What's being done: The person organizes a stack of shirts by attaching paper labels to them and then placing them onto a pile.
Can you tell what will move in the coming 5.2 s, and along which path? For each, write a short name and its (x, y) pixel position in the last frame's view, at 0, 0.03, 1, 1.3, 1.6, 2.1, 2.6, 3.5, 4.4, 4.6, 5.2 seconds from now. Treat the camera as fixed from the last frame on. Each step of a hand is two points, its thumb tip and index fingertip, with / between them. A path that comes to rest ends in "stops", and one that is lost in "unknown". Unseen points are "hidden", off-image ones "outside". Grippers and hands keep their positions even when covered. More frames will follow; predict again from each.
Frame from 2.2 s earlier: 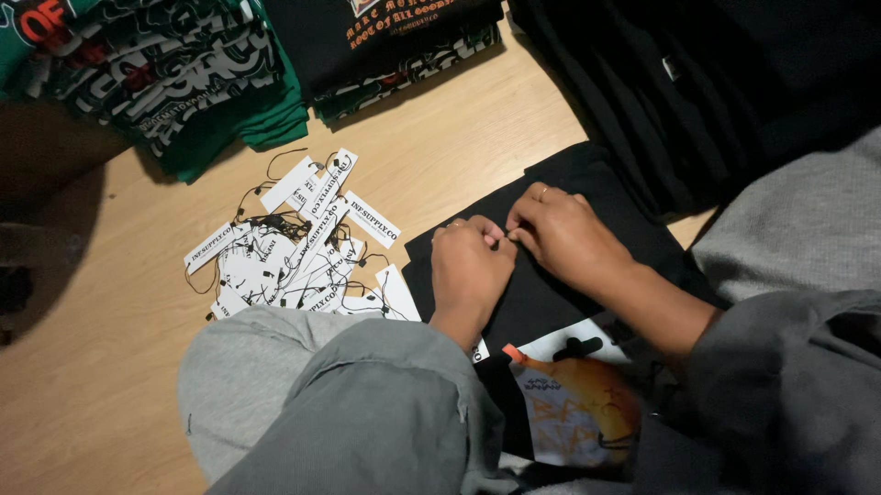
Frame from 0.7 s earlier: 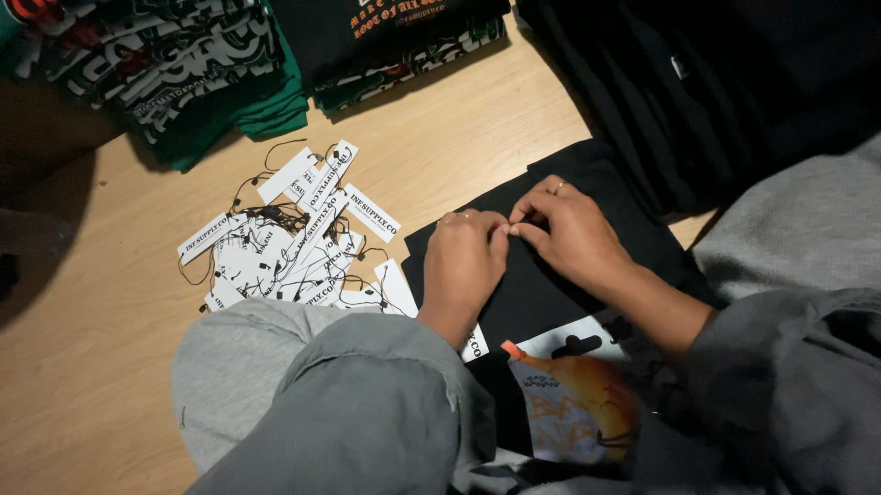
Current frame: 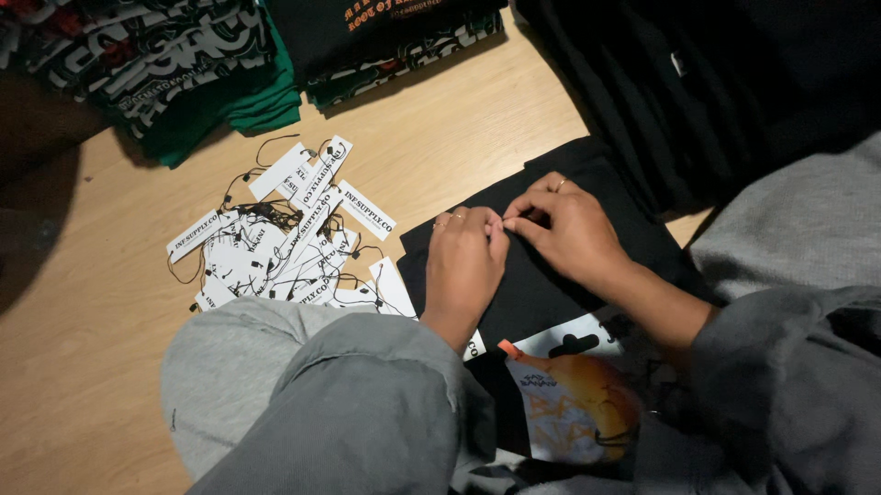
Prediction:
white paper hang tag: (474, 344) (473, 344) (475, 343) (476, 343) (475, 340) (498, 248) (537, 275) (532, 280) (505, 264) (492, 267) (496, 269)
left hand: (494, 229)/(494, 228) (495, 229)/(494, 227) (500, 232)/(497, 229) (501, 232)/(499, 227) (502, 230)/(497, 231) (513, 249)/(491, 236) (527, 319)/(508, 281) (553, 351)/(527, 271) (498, 291)/(507, 268) (490, 284)/(503, 266) (478, 276)/(499, 267)
right hand: (513, 224)/(512, 217) (513, 224)/(512, 217) (516, 222)/(516, 216) (521, 215)/(519, 212) (537, 179)/(532, 177) (585, 173)/(584, 169) (567, 265)/(567, 254) (566, 288)/(564, 275) (550, 259)/(524, 248) (545, 280)/(515, 251) (544, 251)/(532, 219)

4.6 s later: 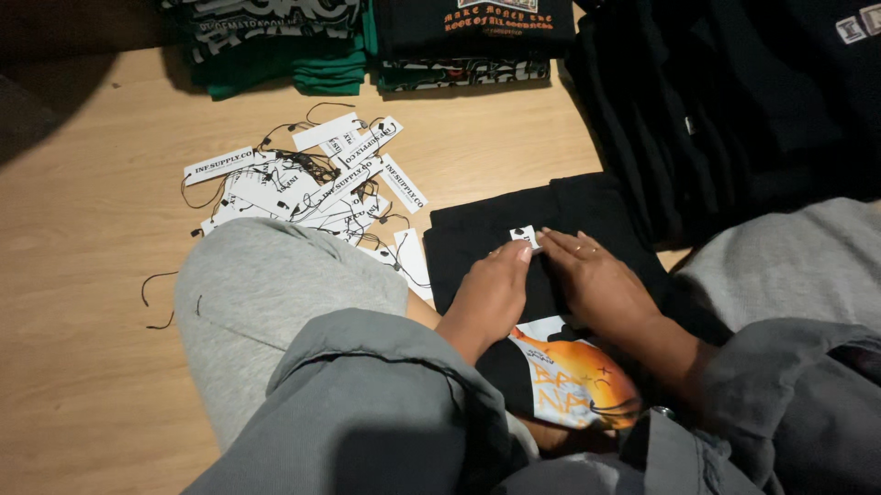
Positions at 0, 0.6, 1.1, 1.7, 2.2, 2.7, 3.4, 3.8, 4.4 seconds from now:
white paper hang tag: (524, 241) (528, 243) (527, 245) (526, 242) (524, 242) (531, 263) (531, 252) (531, 241) (529, 235)
left hand: (526, 249)/(528, 247) (517, 241)/(525, 247) (518, 245)/(526, 251) (516, 242)/(524, 251) (510, 240)/(523, 250) (512, 246)/(522, 251) (531, 278)/(532, 256) (527, 254)/(528, 246) (521, 248)/(524, 247)
right hand: (558, 269)/(538, 239) (555, 251)/(551, 221) (571, 249)/(567, 247) (582, 248)/(576, 251) (559, 227)/(557, 219) (555, 271)/(543, 243) (563, 252)/(563, 256) (526, 267)/(546, 258) (530, 280)/(556, 259)

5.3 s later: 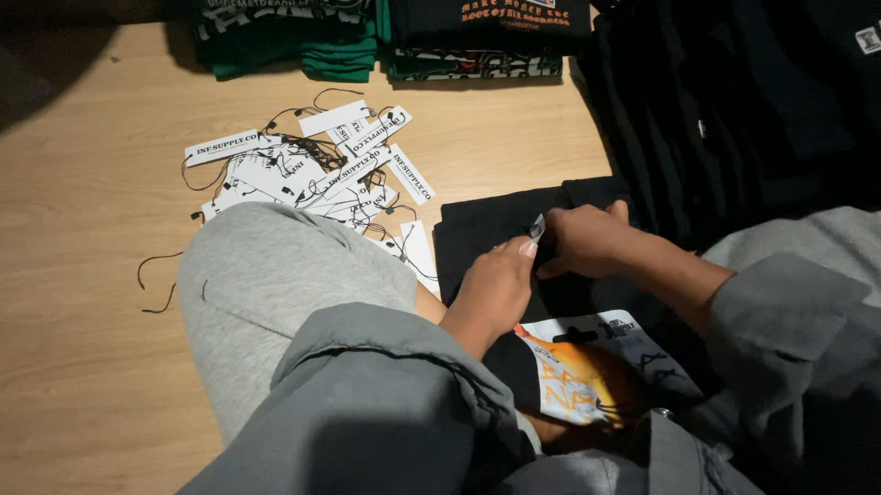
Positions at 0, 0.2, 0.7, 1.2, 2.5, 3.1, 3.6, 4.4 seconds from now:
white paper hang tag: (537, 230) (537, 230) (536, 231) (537, 231) (539, 245) (541, 260) stops
left hand: (528, 243)/(531, 248) (527, 243)/(533, 248) (525, 244)/(531, 250) (525, 242)/(528, 246) (546, 263)/(546, 237) (547, 270)/(541, 255) (483, 249)/(459, 215) (482, 242)/(459, 225)
right hand: (531, 271)/(552, 246) (531, 266)/(551, 259) (529, 265)/(550, 258) (531, 268)/(552, 249) (560, 278)/(550, 251) (573, 252)/(569, 233) (606, 258)/(632, 229) (606, 254)/(630, 238)

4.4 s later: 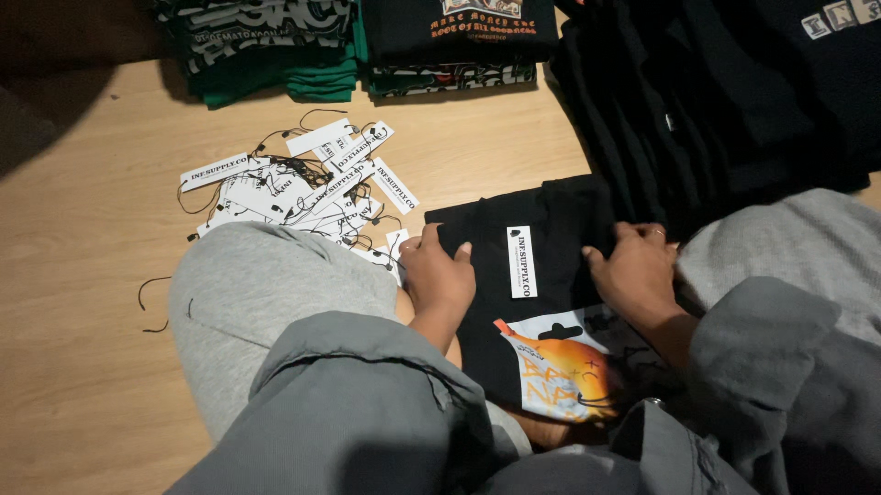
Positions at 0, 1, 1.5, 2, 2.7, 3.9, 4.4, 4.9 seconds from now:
white paper hang tag: (520, 261) (485, 204) (488, 202) (493, 197) outside outside stops
black T-shirt with banana print: (538, 305) (507, 240) (509, 241) (513, 236) (574, 88) (752, 14) outside (807, 16)
left hand: (461, 246)/(439, 232) (417, 204)/(391, 187) (454, 217)/(420, 215) (454, 244)/(424, 228) (549, 13)/(496, 17) (701, 10)/(682, 17) (475, 191)/(474, 195) (355, 24)/(360, 77)
right hand: (588, 252)/(611, 235) (586, 206)/(600, 188) (601, 239)/(581, 223) (604, 243)/(586, 213) (789, 71)/(745, 16) outside (738, 76)/outside (575, 4)/(567, 60)

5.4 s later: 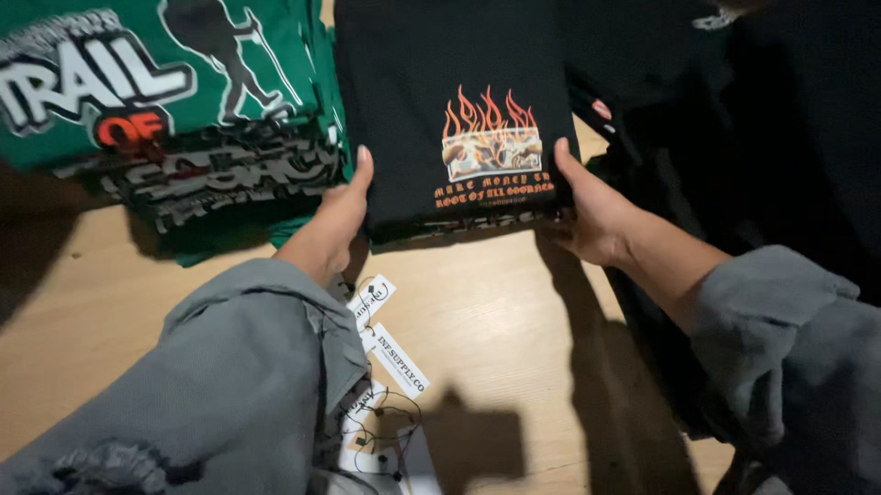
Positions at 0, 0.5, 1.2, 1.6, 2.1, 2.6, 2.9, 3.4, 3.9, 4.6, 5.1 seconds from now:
black T-shirt with banana print: (819, 138) (819, 138) (819, 138) (819, 138) (819, 138) (819, 138) (880, 143) outside outside outside outside
stack of shirts with flame-print black shirt on top: (461, 103) (468, 131) (526, 357) (540, 400) (560, 433) (654, 438) (654, 438) (654, 438) (654, 438) (654, 438) (553, 426)
tall stack of folded black shirts: (750, 206) (750, 206) (750, 206) (750, 206) (750, 206) outside (851, 301) outside outside outside outside
left hand: (373, 144)/(359, 188) (422, 177)/(371, 207) (464, 481)/(429, 479) (446, 376)/(371, 357) (471, 320)/(358, 267) (773, 145)/(662, 167) (726, 170)/(649, 159) (813, 103)/(793, 119) (778, 87)/(763, 95) (769, 205)/(739, 212) (484, 424)/(392, 401)
right hand: (551, 125)/(542, 174) (554, 174)/(556, 210) (660, 425)/(630, 429) (636, 433)/(658, 387) (684, 370)/(654, 376) (730, 328)/(649, 359) (741, 310)/(666, 327) (782, 247)/(758, 243) (857, 187)/(814, 192) (766, 276)/(752, 291) (674, 475)/(644, 417)

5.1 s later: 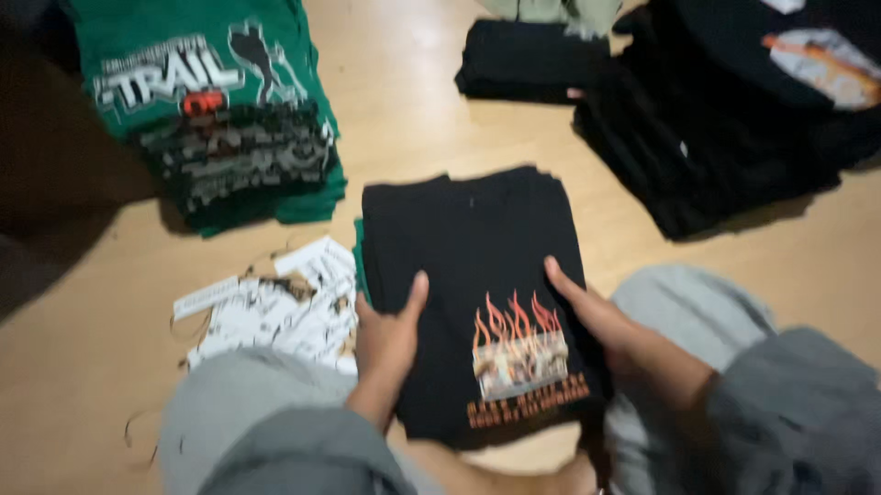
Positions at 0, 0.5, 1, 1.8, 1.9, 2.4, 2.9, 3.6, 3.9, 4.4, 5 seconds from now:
stack of shirts with flame-print black shirt on top: (482, 300) (485, 321) (479, 317) (477, 315) (479, 316) (483, 317) (475, 314) (475, 314) (475, 314) (475, 314) (483, 324)
left hand: (424, 275)/(362, 293) (397, 321)/(365, 333) (386, 303)/(361, 324) (385, 308)/(358, 325) (392, 314)/(358, 327) (442, 338)/(407, 292) outside/(880, 336) outside (879, 446)/(872, 426) (454, 329)/(424, 284) (425, 334)/(365, 349)
right hand: (530, 253)/(539, 273) (539, 323)/(551, 297) (533, 287)/(550, 282) (507, 288)/(534, 297) (511, 292)/(536, 295) (587, 307)/(591, 276) outside outside (857, 446)/(846, 420) (539, 320)/(552, 273) (528, 347)/(560, 288)

